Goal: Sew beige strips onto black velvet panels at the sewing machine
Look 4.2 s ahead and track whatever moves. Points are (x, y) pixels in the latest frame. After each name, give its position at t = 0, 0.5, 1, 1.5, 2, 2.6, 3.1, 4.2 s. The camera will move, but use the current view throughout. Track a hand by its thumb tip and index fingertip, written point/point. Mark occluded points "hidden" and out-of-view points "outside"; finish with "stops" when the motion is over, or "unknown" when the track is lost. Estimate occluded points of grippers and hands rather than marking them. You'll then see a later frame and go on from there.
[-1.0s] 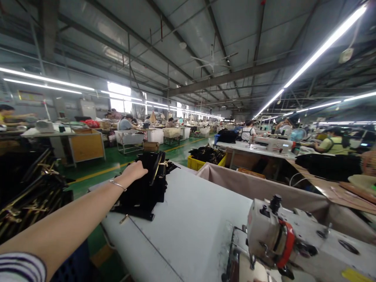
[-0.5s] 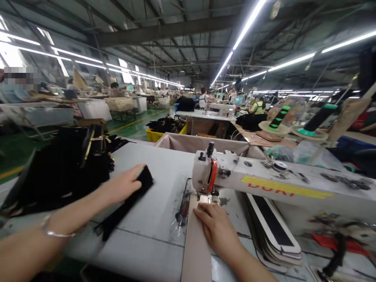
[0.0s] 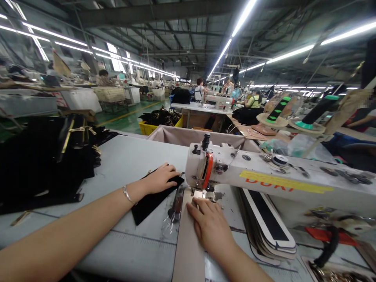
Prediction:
black velvet panel: (154, 197) (155, 243) (168, 243) (169, 238) (171, 236) (174, 220) (176, 205) (179, 173)
beige strip: (189, 247) (189, 249) (197, 253) (199, 255) (200, 251) (197, 244) (196, 223) (193, 195)
left hand: (177, 184)/(180, 176) (184, 196)/(183, 200) (189, 193)/(190, 196) (189, 192)/(192, 194) (189, 207)/(195, 203) (181, 272)/(198, 257) (179, 247)/(193, 244) (190, 196)/(194, 199)
right hand: (197, 218)/(187, 205) (199, 218)/(190, 203) (201, 217)/(193, 198) (201, 216)/(193, 198) (202, 216)/(194, 200) (201, 216)/(193, 201) (202, 216)/(194, 202) (201, 214)/(195, 198)

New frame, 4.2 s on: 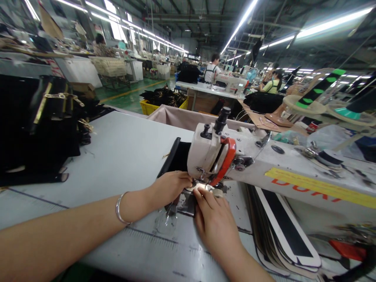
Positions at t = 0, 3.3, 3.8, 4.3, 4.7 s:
black velvet panel: hidden outside outside (100, 232) (159, 235)
beige strip: (284, 222) hidden (188, 222) (184, 246) (194, 249)
left hand: (189, 187)/(193, 190) (21, 105)/(40, 102) outside (147, 173)/(158, 171) (187, 189)/(186, 191)

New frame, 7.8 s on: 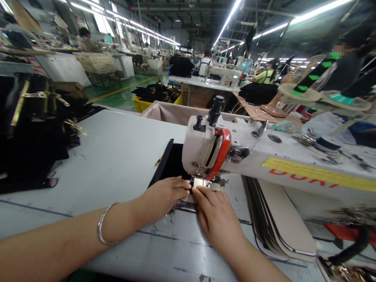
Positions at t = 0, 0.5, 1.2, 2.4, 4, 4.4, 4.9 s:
black velvet panel: (173, 168) (173, 156) (171, 153) (175, 127) stops
beige strip: (189, 196) (190, 182) (189, 180) hidden hidden (187, 132) (187, 132)
beige strip: (284, 218) (284, 218) (284, 218) (299, 225) (186, 237) (183, 210) (183, 224)
left hand: (183, 194)/(190, 198) (186, 183)/(192, 185) (184, 178)/(189, 182) (174, 187)/(180, 174) (183, 203)/(193, 188) (131, 172)/(141, 160) outside
right hand: (203, 207)/(194, 190) (201, 202)/(194, 185) (200, 203)/(194, 184) (285, 225)/(292, 202) unknown

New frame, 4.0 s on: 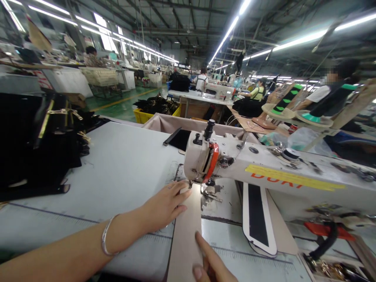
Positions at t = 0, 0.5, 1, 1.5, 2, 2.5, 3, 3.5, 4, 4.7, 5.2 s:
black velvet panel: hidden outside outside (63, 238) (153, 235) (165, 236) (169, 236) (166, 230) (167, 219) (171, 196) (174, 179)
beige strip: (187, 235) (185, 210) (184, 222) (186, 244) (189, 240) (196, 242) (198, 244) (195, 238) (195, 231) (192, 212) (190, 199)
left hand: (184, 207)/(192, 193) (140, 178)/(149, 167) outside (128, 158)/(134, 159) (179, 191)/(183, 192) (186, 186)/(189, 188) (185, 184)/(188, 186) (186, 201)/(191, 197) (172, 276)/(190, 262) (176, 236)/(190, 232) (181, 212)/(191, 208)

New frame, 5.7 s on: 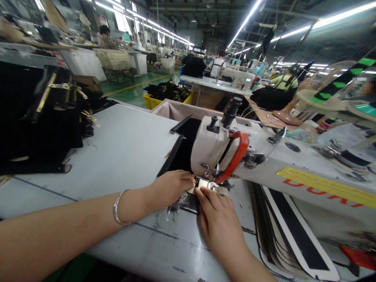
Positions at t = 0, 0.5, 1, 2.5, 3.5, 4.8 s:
beige strip: (296, 229) (296, 229) (296, 229) (285, 218) (190, 242) (187, 208)
left hand: (191, 188)/(196, 190) (192, 181)/(195, 186) (192, 179)/(196, 183) (181, 188)/(187, 175) (186, 208)/(194, 198) (121, 139)/(132, 135)
right hand: (204, 209)/(196, 190) (203, 207)/(196, 187) (203, 205)/(197, 186) (284, 227)/(290, 208) (208, 265)/(206, 236) (202, 210)/(190, 197)

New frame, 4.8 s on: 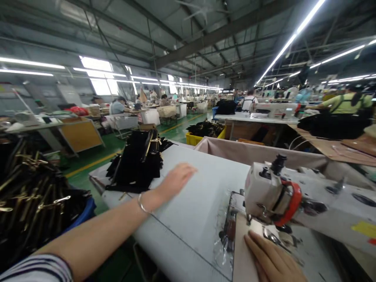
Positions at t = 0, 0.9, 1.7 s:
beige strip: (244, 255) outside outside
black velvet panel: (130, 159) (162, 223) (223, 274)
left hand: (191, 174)/(196, 172) (181, 172)/(183, 172) (245, 224)/(247, 229)
right hand: (264, 265)/(247, 241) (267, 257)/(249, 231) (267, 258)/(254, 230)

